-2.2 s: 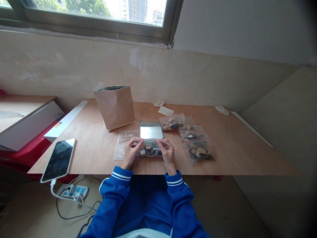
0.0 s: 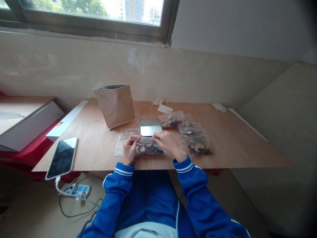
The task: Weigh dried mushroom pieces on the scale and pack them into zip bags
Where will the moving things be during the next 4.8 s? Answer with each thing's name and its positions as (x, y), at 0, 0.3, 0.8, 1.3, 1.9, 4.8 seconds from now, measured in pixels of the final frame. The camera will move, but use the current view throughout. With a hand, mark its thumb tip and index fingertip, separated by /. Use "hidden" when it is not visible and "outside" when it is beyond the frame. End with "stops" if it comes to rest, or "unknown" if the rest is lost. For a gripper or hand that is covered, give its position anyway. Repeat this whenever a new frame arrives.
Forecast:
filled clear zip bag: (149, 145) (149, 145) (149, 144) (158, 139) (176, 127) (176, 126)
brown paper pouch with red label: (116, 106) (116, 106) (116, 106) (116, 106) (116, 106) (125, 127)
left hand: (140, 137)/(139, 138) (139, 137)/(140, 138) (135, 135)/(138, 136) (138, 135)/(143, 137) (133, 133)/(137, 135) (127, 139)/(125, 136)
right hand: (152, 139)/(152, 141) (160, 138)/(156, 141) (161, 136)/(160, 140) (174, 126)/(173, 129) (182, 127)/(187, 120) (122, 133)/(123, 136)

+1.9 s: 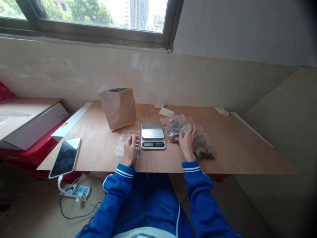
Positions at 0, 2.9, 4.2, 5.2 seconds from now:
brown paper pouch with red label: (119, 108) (126, 129) (127, 124) (127, 122)
handful of dried mushroom pieces: hidden hidden (130, 133) (152, 121)
left hand: (135, 135)/(138, 137) (128, 140)/(127, 138) (128, 131)/(128, 130) (126, 126)/(127, 126)
right hand: (183, 130)/(189, 124) (124, 134)/(125, 138) (133, 139)/(131, 138) (157, 125)/(154, 126)

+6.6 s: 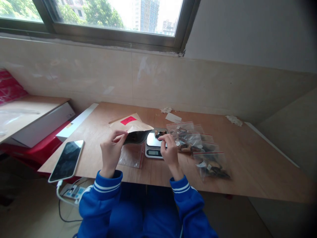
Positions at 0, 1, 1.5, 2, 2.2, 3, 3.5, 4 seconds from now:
left hand: (126, 135)/(126, 134) (130, 142)/(131, 141) (127, 144)/(129, 145) (128, 143)/(130, 145) (128, 142)/(130, 144) stops
right hand: (165, 139)/(159, 140) (134, 144)/(127, 139) unknown

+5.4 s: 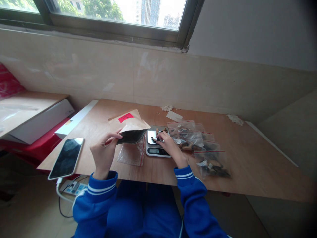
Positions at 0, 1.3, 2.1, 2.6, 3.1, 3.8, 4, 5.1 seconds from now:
handful of dried mushroom pieces: hidden hidden hidden hidden (137, 142) (158, 132) (156, 132) (155, 131)
left hand: (118, 136)/(121, 137) (124, 139)/(124, 139) (123, 150)/(122, 151) (124, 145)/(118, 143) (128, 139)/(122, 137) (115, 132)/(109, 129) (115, 132)/(109, 130) (115, 134)/(110, 132)
right hand: (158, 142)/(156, 139) (145, 152)/(137, 146) unknown

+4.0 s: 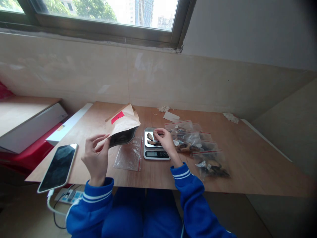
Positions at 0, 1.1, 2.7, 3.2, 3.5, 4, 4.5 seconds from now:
brown paper pouch with red label: (123, 125) (124, 126) (130, 132) (129, 133) (129, 131) (132, 129) (132, 126)
left hand: (110, 138)/(103, 135) (110, 139)/(105, 137) (121, 153)/(121, 148) (123, 155)/(123, 149) (122, 150)/(122, 144) (124, 143)/(123, 138) (123, 135)/(123, 132)
right hand: (154, 133)/(155, 131) (156, 123)/(156, 121) unknown

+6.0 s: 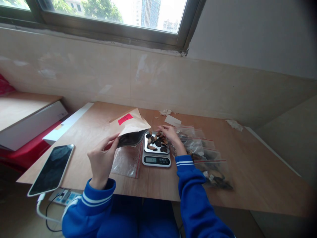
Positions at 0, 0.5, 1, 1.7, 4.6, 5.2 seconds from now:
handful of dried mushroom pieces: (161, 134) (165, 136) (165, 144) stops
left hand: (119, 138)/(119, 135) (119, 138)/(119, 135) (119, 139)/(119, 135) (119, 139)/(119, 136) (121, 150)/(121, 144) (122, 144)/(122, 138)
right hand: (157, 126)/(158, 129) (165, 133)/(168, 133) (166, 145)/(169, 145) (167, 142)/(165, 141) (121, 144)/(118, 131) (144, 150)/(144, 140)

